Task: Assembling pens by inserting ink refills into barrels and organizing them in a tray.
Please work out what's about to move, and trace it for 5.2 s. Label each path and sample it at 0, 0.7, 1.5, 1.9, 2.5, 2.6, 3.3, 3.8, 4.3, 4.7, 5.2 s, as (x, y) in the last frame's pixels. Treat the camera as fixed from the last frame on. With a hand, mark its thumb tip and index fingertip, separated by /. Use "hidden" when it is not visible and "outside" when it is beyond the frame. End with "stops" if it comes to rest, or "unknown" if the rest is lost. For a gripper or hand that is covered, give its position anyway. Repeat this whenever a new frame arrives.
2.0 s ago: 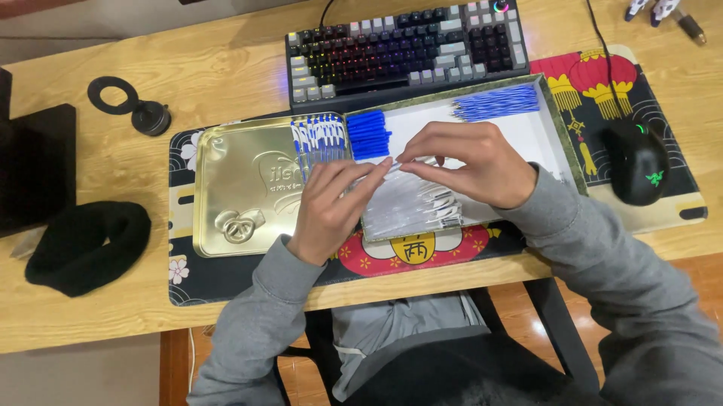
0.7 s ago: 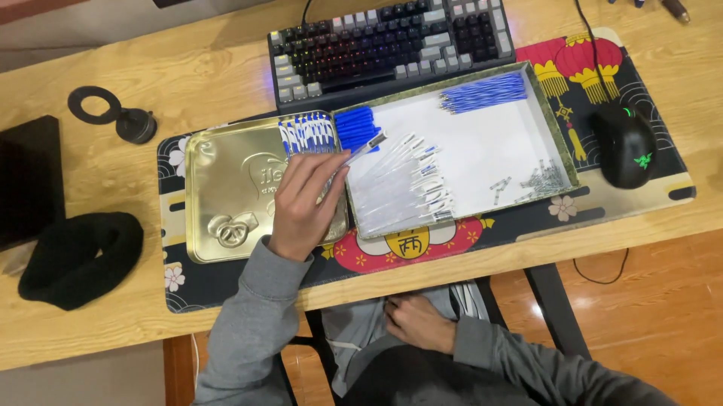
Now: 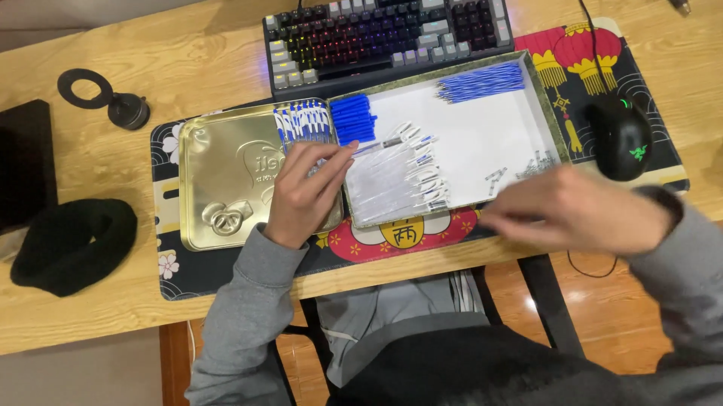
clear pen barrel with white clip: (375, 148) (376, 153) (378, 153) (375, 151) (373, 151) (366, 147) (366, 144) (363, 143) (359, 144) (373, 156) (341, 138)
small metal spring: hidden hidden hidden (513, 173) (410, 150) (393, 147) (396, 134) (393, 133) (387, 136) hidden hidden
left hand: (346, 162)/(352, 144) (350, 168)/(354, 151) (354, 169)/(360, 151) (351, 168)/(356, 151) (343, 166)/(351, 145) (341, 166)/(350, 146) (331, 161)/(346, 144) (326, 159)/(342, 143) (323, 159)/(341, 143) (342, 169)/(358, 157) (336, 162)/(333, 146)
right hand: (492, 237)/(489, 239) (501, 190)/(505, 190) (519, 179)/(514, 179) (529, 172)/(515, 174) (419, 163)/(415, 148) (400, 156)/(399, 147) (400, 133)/(398, 133) (402, 136)/(397, 134) (399, 139)/(392, 139) (393, 163)/(384, 143) (414, 305)/(431, 294)

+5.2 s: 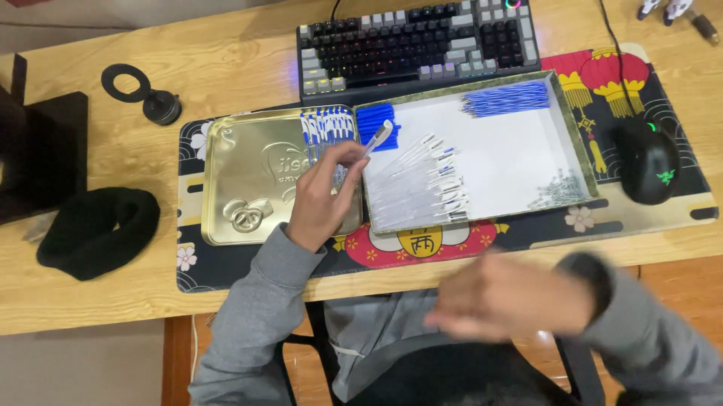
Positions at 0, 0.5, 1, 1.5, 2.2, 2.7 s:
clear pen barrel with white clip: (373, 144) (384, 153) (384, 154) (369, 149) stops
right hand: (437, 312)/(454, 302) (400, 356)/(418, 338) (397, 347)/(405, 315) (397, 323)/(411, 319) (407, 337)/(422, 332) (395, 329)/(391, 297)

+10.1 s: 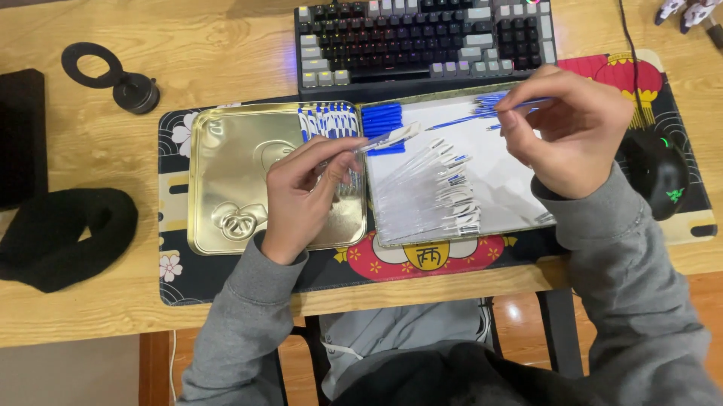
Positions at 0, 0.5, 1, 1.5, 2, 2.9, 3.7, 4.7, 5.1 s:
clear pen barrel with white clip: (378, 142) (380, 141) (383, 147) (362, 144) (373, 155) (379, 132) (389, 136) (386, 142) (398, 178)
thin blue ink refill: (477, 116) (470, 117) (460, 123) (358, 149) hidden hidden hidden hidden hidden
blue plastic pen plunger: hidden hidden hidden hidden hidden (449, 114) (431, 123) (428, 131) (448, 162)
left hand: (351, 157)/(365, 145) (348, 156)/(361, 144) (354, 162)/(367, 149) (349, 166)/(351, 153) (352, 167)/(357, 153) (357, 145)/(363, 135) (364, 151)/(372, 139) (361, 154)/(370, 144) (388, 187)/(398, 173)
right hand: (498, 105)/(505, 101) (486, 108)/(489, 105) (472, 119)/(472, 117) (453, 102)/(430, 111) (391, 138)/(392, 139) (448, 115)/(445, 107) (441, 121)/(435, 114) (439, 131)/(433, 125) (431, 181)/(420, 166)

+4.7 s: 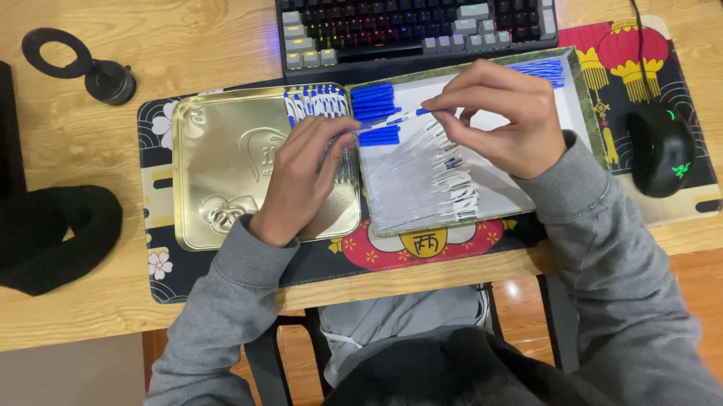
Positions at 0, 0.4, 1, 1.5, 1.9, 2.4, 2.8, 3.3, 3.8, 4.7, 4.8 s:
clear pen barrel with white clip: (375, 125) (389, 163) (393, 166) (390, 157) (274, 136) (293, 145) (296, 145) (296, 144) (293, 131) stops
clear pen barrel with white clip: hidden hidden hidden hidden hidden hidden hidden (407, 151) (412, 141) (397, 154) (405, 166)
blue plastic pen plunger: (420, 112) (442, 144) (418, 165) (432, 139) (267, 102) (282, 113) (287, 112) (289, 110) hidden hidden hidden
left hand: (349, 139)/(358, 128) (380, 173)/(390, 158) (384, 177)/(391, 164) (372, 169)/(374, 152) (285, 145)/(273, 116) (297, 149)/(276, 129) (299, 141)/(284, 128) (301, 142)/(287, 125) (296, 132)/(290, 105) (361, 173)/(367, 156) (368, 183)/(373, 164)
right hand: (432, 112)/(425, 106) (425, 165)/(413, 150) (421, 169)/(396, 164) (400, 163)/(381, 144) (438, 110)/(419, 98) (429, 152)/(430, 147) (439, 152)/(434, 138) (441, 158)/(436, 148) (439, 144)/(436, 137) (538, 192)/(532, 170) (542, 196)/(536, 176)

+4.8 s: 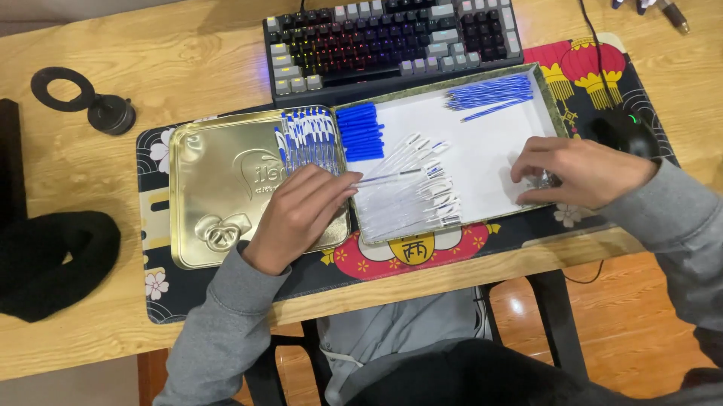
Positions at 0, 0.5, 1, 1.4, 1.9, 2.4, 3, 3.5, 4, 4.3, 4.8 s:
clear pen barrel with white clip: (386, 177) (375, 157) (373, 157) (372, 158) (379, 163) (378, 160) (383, 164) (377, 157) (379, 162) (381, 165) (384, 169)
thin blue ink refill: (493, 111) (493, 111) (493, 111) (493, 111) (493, 111) (493, 111) (493, 111) (493, 111) (493, 111) (493, 111) (474, 118)
small metal spring: hidden hidden hidden (529, 184) (452, 132) (407, 146) (404, 148) (408, 146) hidden hidden hidden
left hand: (353, 195)/(357, 176) (343, 185)/(346, 167) (343, 187)/(346, 166) (342, 188)/(344, 167) (345, 186)/(351, 169) (345, 181)/(354, 169) (345, 182)/(356, 166) (341, 179)/(351, 161) (338, 181)/(350, 164) (347, 187)/(359, 169) (349, 187)/(360, 174)
right hand: (522, 201)/(516, 183) (532, 202)/(530, 198) (533, 194)/(538, 191) (539, 192)/(539, 186) (471, 137)/(455, 131) (423, 147)/(409, 147) (423, 148)/(406, 147) (427, 150)/(411, 147) (427, 154)/(403, 139) (421, 170)/(400, 128) (478, 130)/(478, 120)

